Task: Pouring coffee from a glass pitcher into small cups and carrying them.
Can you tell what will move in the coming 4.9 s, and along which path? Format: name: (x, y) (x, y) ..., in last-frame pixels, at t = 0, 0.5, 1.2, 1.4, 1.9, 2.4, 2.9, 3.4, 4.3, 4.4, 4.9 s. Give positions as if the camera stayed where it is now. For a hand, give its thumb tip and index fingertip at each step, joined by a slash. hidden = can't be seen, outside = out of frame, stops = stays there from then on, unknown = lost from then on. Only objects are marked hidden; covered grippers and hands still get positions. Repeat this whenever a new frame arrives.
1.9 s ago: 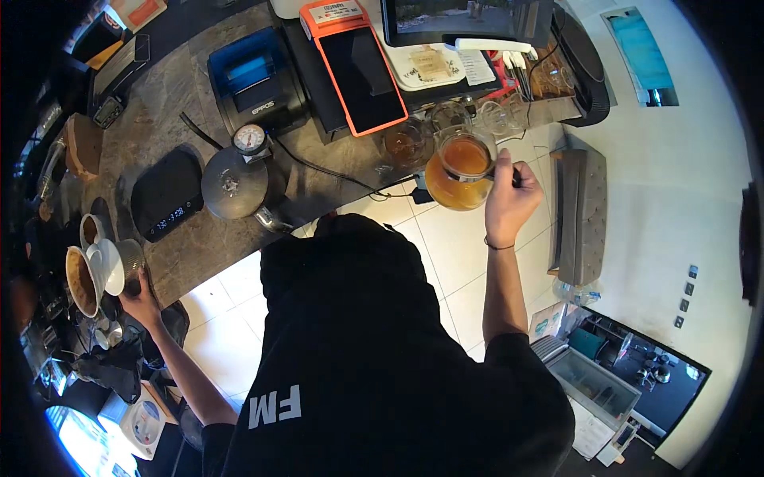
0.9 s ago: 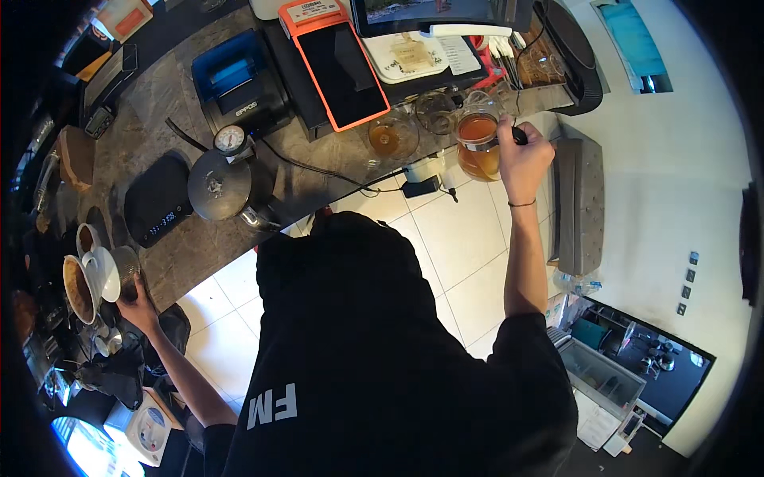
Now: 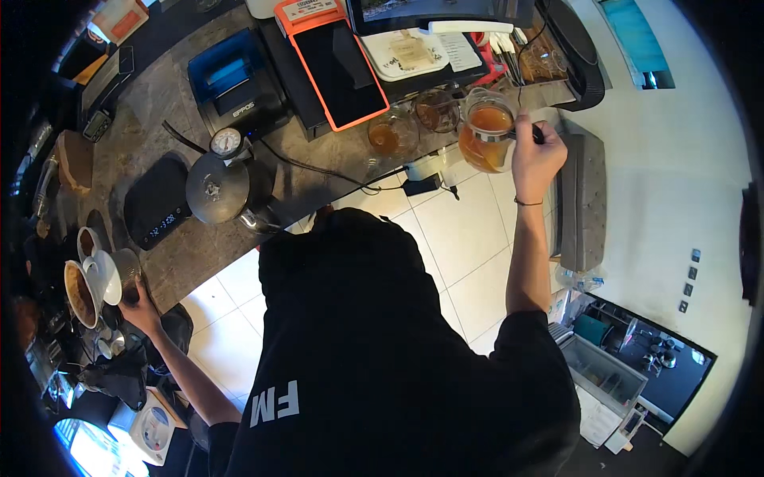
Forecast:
glass coffee pitcher with black handle: (488, 134) (522, 136) (512, 135) (511, 132) (516, 127) (543, 126) (538, 124) (538, 122) (537, 118) (543, 114) (589, 96)
left hand: (135, 277)/(121, 279) (135, 276)/(119, 278) (136, 276)/(121, 279) (134, 278)/(119, 280) (135, 278)/(120, 281) (135, 277)/(119, 279) (136, 278)/(120, 280) (135, 278)/(118, 280) (137, 326)/(133, 325) (162, 326)/(159, 330) (331, 266)/(328, 271)
right hand: (522, 109)/(520, 132) (561, 121)/(550, 140) (530, 108)/(539, 124) (528, 105)/(538, 123) (546, 109)/(547, 127) (572, 111)/(572, 124) (555, 98)/(565, 112) (555, 96)/(564, 111) (562, 100)/(565, 118) (573, 103)/(570, 119) (615, 85)/(609, 100)

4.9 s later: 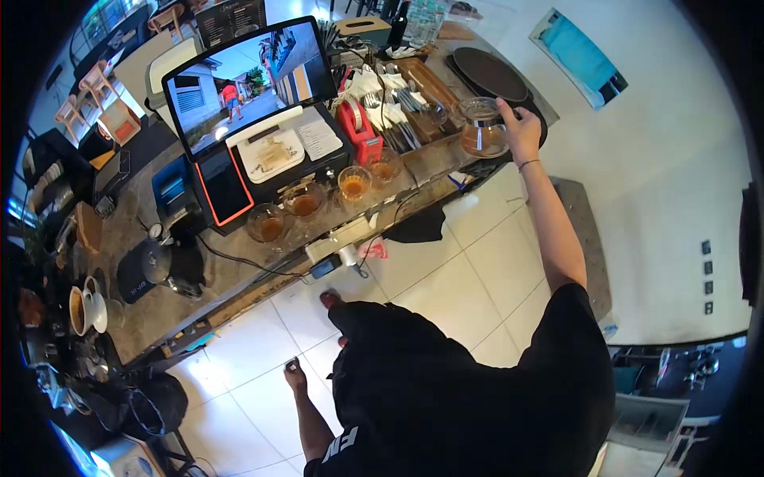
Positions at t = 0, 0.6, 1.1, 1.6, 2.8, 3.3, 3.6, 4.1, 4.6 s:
glass coffee pitcher with black handle: (482, 126) (455, 119) (449, 119) (450, 116) (452, 107) (486, 106) (474, 109) stops
left hand: (296, 355)/(296, 360) (321, 358)/(323, 362) (337, 342)/(337, 348) (347, 353)/(348, 359) (352, 357)/(354, 361) (344, 354)/(344, 358) (347, 359)/(347, 363) stops
right hand: (500, 99)/(510, 119) (453, 97)/(471, 108) (439, 102)/(455, 106) (435, 99)/(452, 101) (452, 88)/(466, 96) (485, 86)/(495, 90) (467, 93)/(476, 93) stops

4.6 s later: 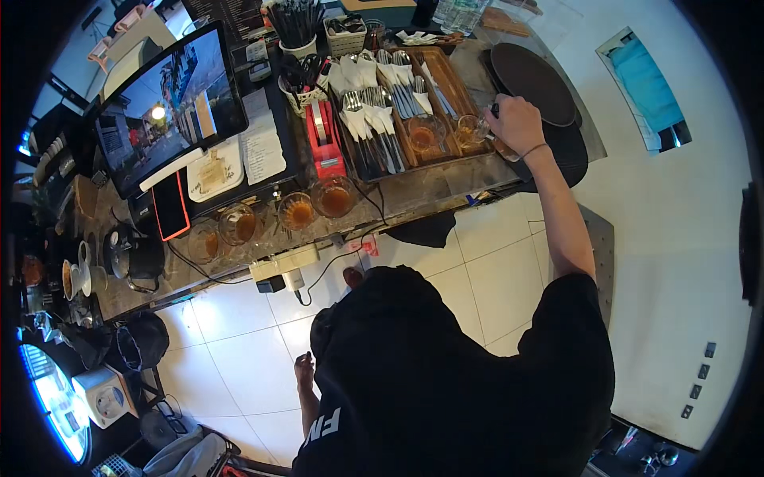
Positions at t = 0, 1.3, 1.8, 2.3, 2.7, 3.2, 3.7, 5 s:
glass coffee pitcher with black handle: (495, 134) (455, 129) (454, 128) (495, 125) (502, 136) (501, 135) (502, 135) (371, 192)
left hand: (308, 352)/(309, 354) (307, 350)/(307, 353) (312, 351)/(312, 355) (310, 350)/(310, 353) (307, 346)/(306, 349) (310, 349)/(310, 352) (309, 348)/(308, 352) (270, 349)/(269, 349)
right hand: (487, 111)/(503, 113) (446, 111)/(460, 109) (445, 109)/(461, 106) (503, 97)/(515, 110) (499, 111)/(514, 111) (492, 113)/(506, 109) (499, 109)/(514, 109) (363, 187)/(382, 175)

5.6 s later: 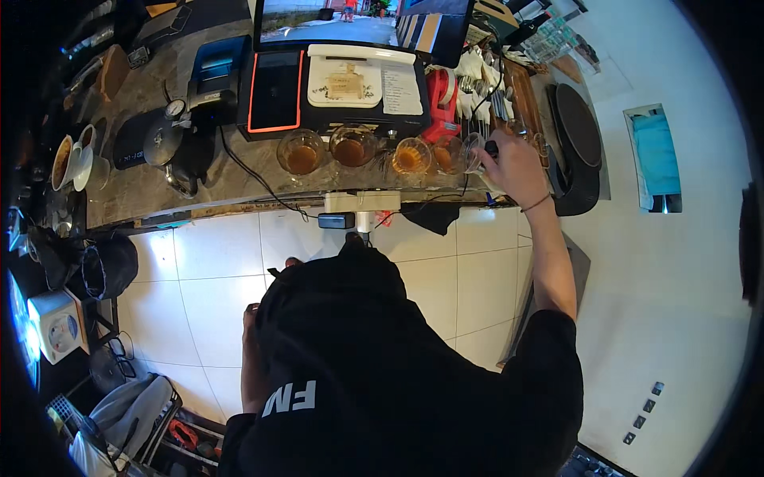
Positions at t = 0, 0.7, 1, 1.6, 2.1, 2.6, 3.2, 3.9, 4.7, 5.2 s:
glass coffee pitcher with black handle: (480, 157) (442, 162) (389, 159) (370, 152) (369, 153) (368, 159) (298, 159) (280, 159) (329, 162) (359, 151)
right hand: (485, 160)/(501, 158) (465, 149)/(484, 160) (403, 142)/(428, 141) (380, 139)/(405, 129) (380, 134)/(406, 123) (397, 123)/(426, 132) (325, 144)/(352, 129) (311, 150)/(328, 127) (351, 130)/(390, 125) (377, 147)/(394, 131)

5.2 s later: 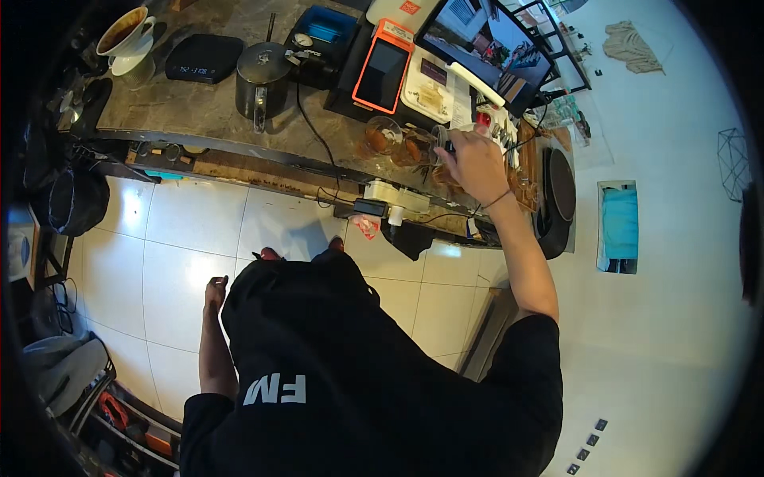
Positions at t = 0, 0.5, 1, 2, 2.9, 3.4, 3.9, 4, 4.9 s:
glass coffee pitcher with black handle: (446, 147) (451, 130) (454, 149) (188, 127) (193, 92) (199, 83) stops
small clear glass cup: (381, 137) (381, 137) (381, 137) (381, 137) (381, 137) (381, 137) (381, 137) (381, 137) (366, 143)
left hand: (226, 276)/(222, 280) (231, 298)/(227, 302) (229, 286)/(224, 290) (222, 278)/(219, 283) (199, 252)/(200, 253) (188, 159)/(191, 156) (281, 193)/(276, 187) (313, 189)/(305, 171) (370, 161)/(352, 125)
right hand: (439, 150)/(455, 142) (432, 154)/(441, 143) (455, 142)/(473, 145) (210, 126)/(215, 139) (197, 100)/(206, 107) (216, 159)/(236, 141) (363, 236)/(368, 236) (386, 226)/(391, 225) (378, 153)/(420, 144)

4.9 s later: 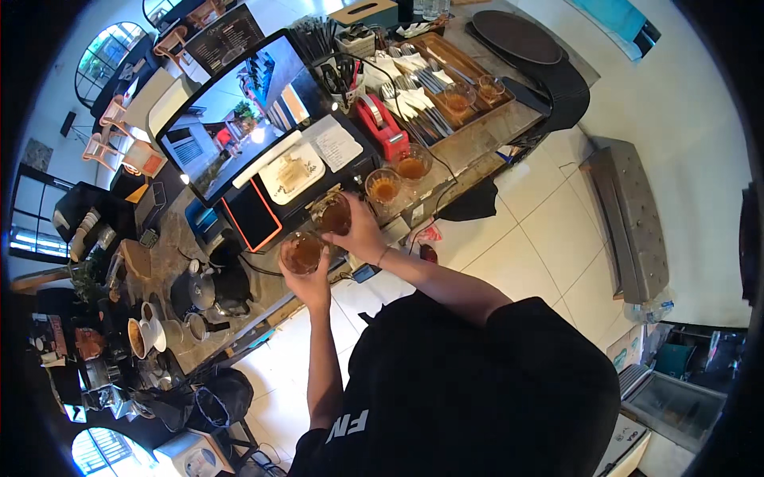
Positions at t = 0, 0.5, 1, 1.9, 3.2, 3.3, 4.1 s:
small clear glass cup: (302, 253) (328, 310) (423, 308) (628, 265) (612, 57) (608, 52) outside
small clear glass cup: (332, 215) (351, 241) (485, 295) (635, 286) (623, 71) (619, 65) outside
left hand: (326, 249)/(290, 242) (357, 310)/(318, 291) (436, 319)/(414, 282) (612, 284)/(616, 254) (614, 71)/(600, 58) (610, 65)/(596, 52) outside
right hand: (328, 234)/(345, 191) (343, 259)/(356, 217) (462, 312)/(484, 273) (619, 292)/(633, 276) (619, 78)/(617, 69) (615, 73)/(613, 63) outside

